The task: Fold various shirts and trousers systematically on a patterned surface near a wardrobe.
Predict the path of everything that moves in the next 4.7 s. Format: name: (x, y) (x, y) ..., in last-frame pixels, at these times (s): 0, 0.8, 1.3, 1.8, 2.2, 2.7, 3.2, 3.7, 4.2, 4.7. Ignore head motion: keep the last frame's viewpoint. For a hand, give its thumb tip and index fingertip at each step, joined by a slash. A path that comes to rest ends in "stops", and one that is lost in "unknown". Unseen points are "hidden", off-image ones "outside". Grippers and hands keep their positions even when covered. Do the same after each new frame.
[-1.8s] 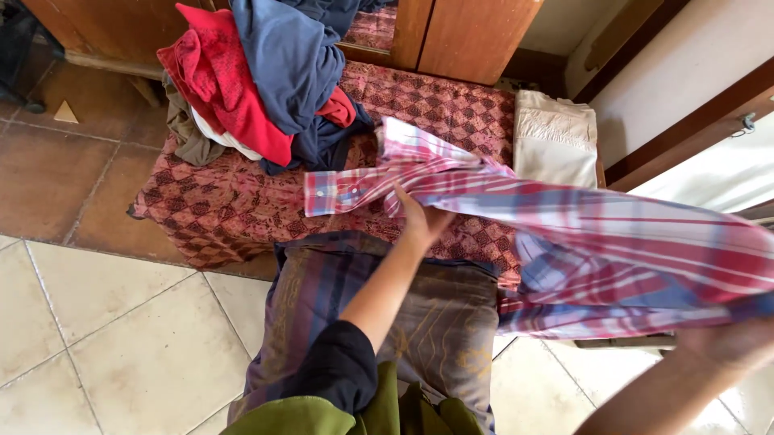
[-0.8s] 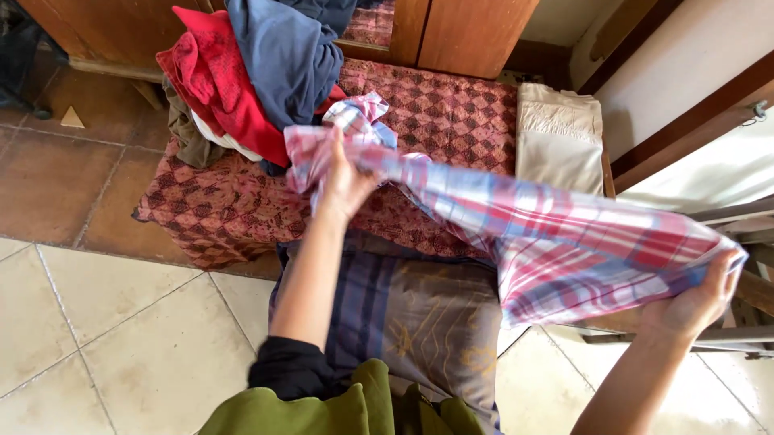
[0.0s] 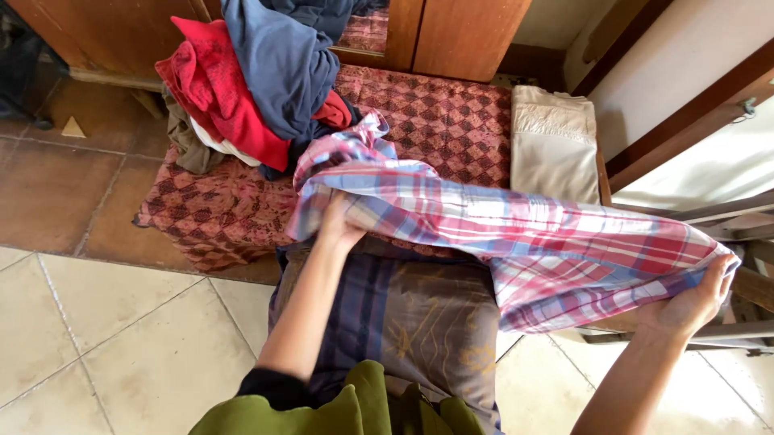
red, blue and white plaid shirt: (508, 230) (419, 226) (507, 155) (530, 67) (434, 196) (436, 198) (432, 199) stops
left hand: (345, 183)/(356, 175) (335, 194)/(330, 205) (341, 61)/(349, 58) (310, 6)/(320, 11) (304, 239)/(290, 237) (286, 240)/(281, 236) (280, 224)/(285, 226) (266, 239)/(266, 247) (272, 248)/(258, 241) (313, 210)/(305, 192)
right hand: (732, 262)/(714, 250) (515, 266)/(537, 267) (689, 153)/(697, 141) unknown

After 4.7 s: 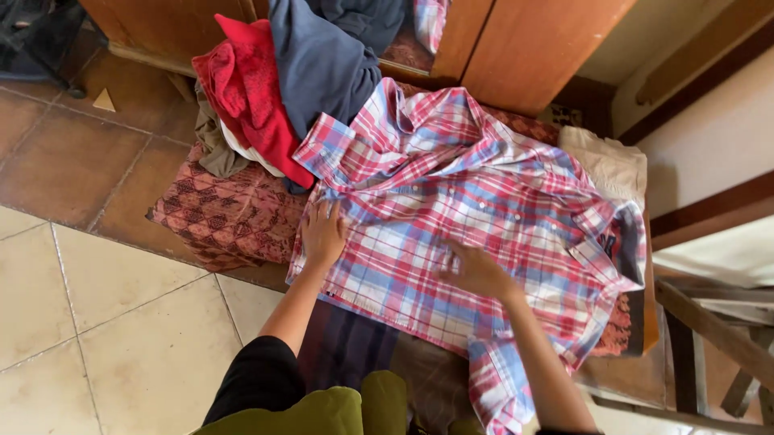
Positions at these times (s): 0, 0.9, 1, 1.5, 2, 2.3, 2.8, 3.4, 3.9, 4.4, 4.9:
red, blue and white plaid shirt: (466, 217) (459, 206) (458, 209) (467, 199) (469, 198) (468, 184) (461, 206) (440, 205) (446, 203) (444, 192) (445, 194)
left hand: (344, 218)/(337, 198) (354, 190)/(342, 173) (371, 152)/(357, 131) (385, 73)/(385, 66) (372, 60)/(375, 59) (399, 86)/(398, 54) (313, 262)/(297, 268) (294, 268)/(294, 279) (383, 160)/(380, 150) (343, 144)/(342, 145) (317, 215)/(308, 214)
right hand: (432, 276)/(437, 242) (640, 152)/(636, 168) (603, 174)/(619, 191) (561, 171)/(603, 154) (612, 152)/(614, 157) (576, 151)/(594, 134) (341, 323)/(338, 287) (352, 294)/(342, 284) (363, 264)/(363, 256) (398, 233)/(398, 222) (340, 165)/(341, 149)

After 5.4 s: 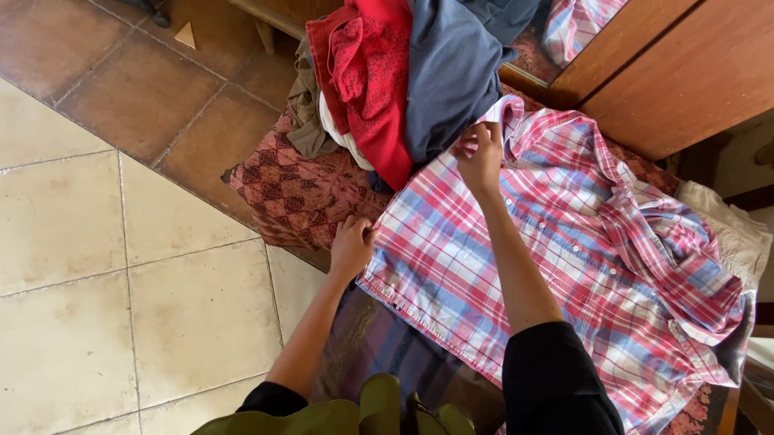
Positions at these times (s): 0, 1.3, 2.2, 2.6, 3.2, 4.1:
red, blue and white plaid shirt: (538, 248) (544, 266) (545, 268) (521, 261) (519, 257) (519, 254)
left hand: (379, 231)/(369, 226) (361, 279)/(348, 274) (455, 253)/(457, 225) (451, 252)/(453, 224) (449, 250)/(452, 224) (444, 248)/(447, 222)
right hand: (456, 147)/(465, 133) (537, 353)/(547, 339) (674, 412)/(684, 413) (698, 280)/(710, 282) (686, 278)/(699, 267) (642, 269)/(649, 249)

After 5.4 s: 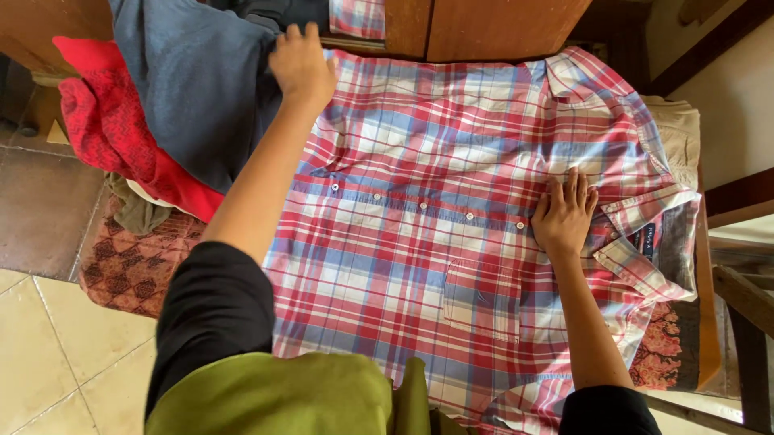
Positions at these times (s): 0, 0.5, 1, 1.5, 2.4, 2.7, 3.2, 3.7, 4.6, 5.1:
left hand: (331, 60)/(310, 34) (303, 96)/(288, 75) (399, 162)/(393, 128) (424, 161)/(424, 131) (430, 167)/(428, 139) (432, 165)/(432, 138) (365, 271)/(363, 241) (312, 284)/(295, 251) (278, 211)/(272, 193) (260, 183)/(262, 161)
right hand: (546, 192)/(553, 176) (547, 192)/(554, 177) (548, 192)/(554, 178) (547, 189)/(555, 174) (616, 184)/(646, 164) (622, 193)/(657, 181) (516, 284)/(525, 256) (553, 305)/(582, 281) (627, 321)/(657, 302) (631, 323)/(660, 304)

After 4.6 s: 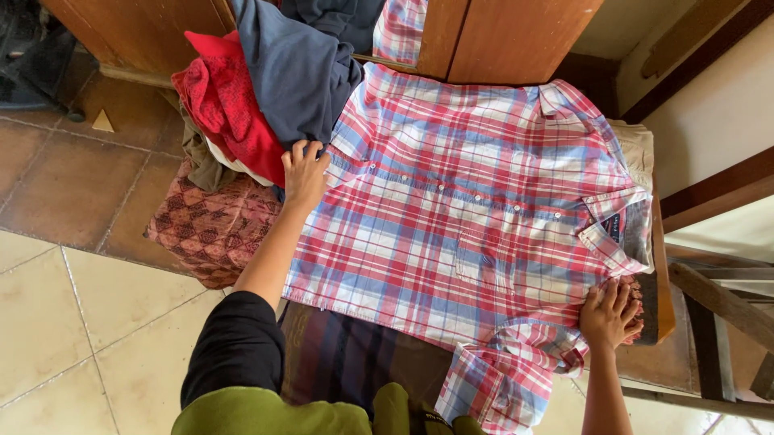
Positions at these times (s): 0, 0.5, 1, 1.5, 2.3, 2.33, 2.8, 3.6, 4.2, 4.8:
left hand: (330, 174)/(329, 159) (321, 150)/(327, 132) (333, 156)/(336, 147) (380, 197)/(373, 173) (387, 251)/(381, 225) (392, 259)/(387, 232) (337, 246)/(328, 221) (334, 243)/(325, 217) (305, 247)/(291, 224) (308, 297)/(322, 276)
right hand: (593, 287)/(615, 276) (596, 288)/(617, 277) (598, 288)/(621, 277) (603, 289)/(625, 279) (532, 273)/(555, 256) (512, 275)/(529, 255) (600, 313)/(634, 305) (602, 285)/(612, 287) (593, 355)/(631, 348) (572, 405)/(544, 389)

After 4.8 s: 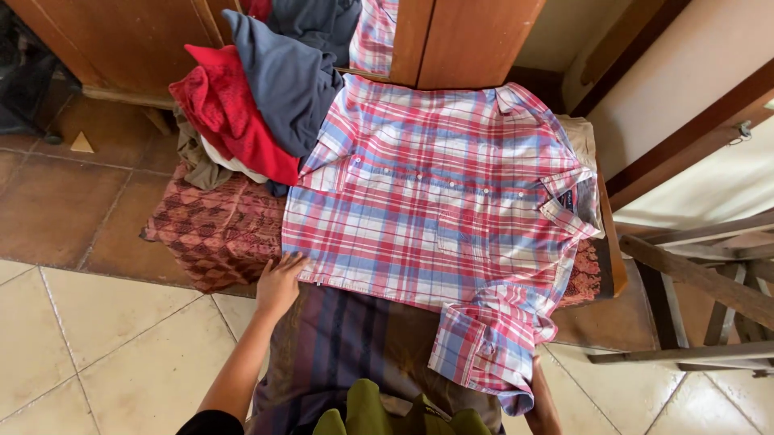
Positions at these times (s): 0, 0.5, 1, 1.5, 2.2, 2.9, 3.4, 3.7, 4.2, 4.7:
red, blue and white plaid shirt: (438, 199) (438, 196) (441, 207) (446, 214) (442, 214) (441, 213) (443, 187) (446, 179) stops
left hand: (297, 278)/(309, 257) (294, 268)/(301, 257) (300, 279)/(308, 271) (336, 272)/(335, 259) (333, 210)/(321, 182) (338, 331)/(352, 287) (312, 225)/(315, 223) (320, 164)/(319, 163) (313, 225)/(300, 220) (299, 211)/(299, 216)
right hand: (542, 358)/(518, 350) (574, 323)/(586, 317) (640, 344)/(663, 344) (590, 370)/(599, 367) (589, 370)/(597, 365) (621, 373)/(641, 361) (633, 240)/(651, 229) (602, 149)/(612, 135) (572, 263)/(579, 251) (597, 251)/(601, 256)

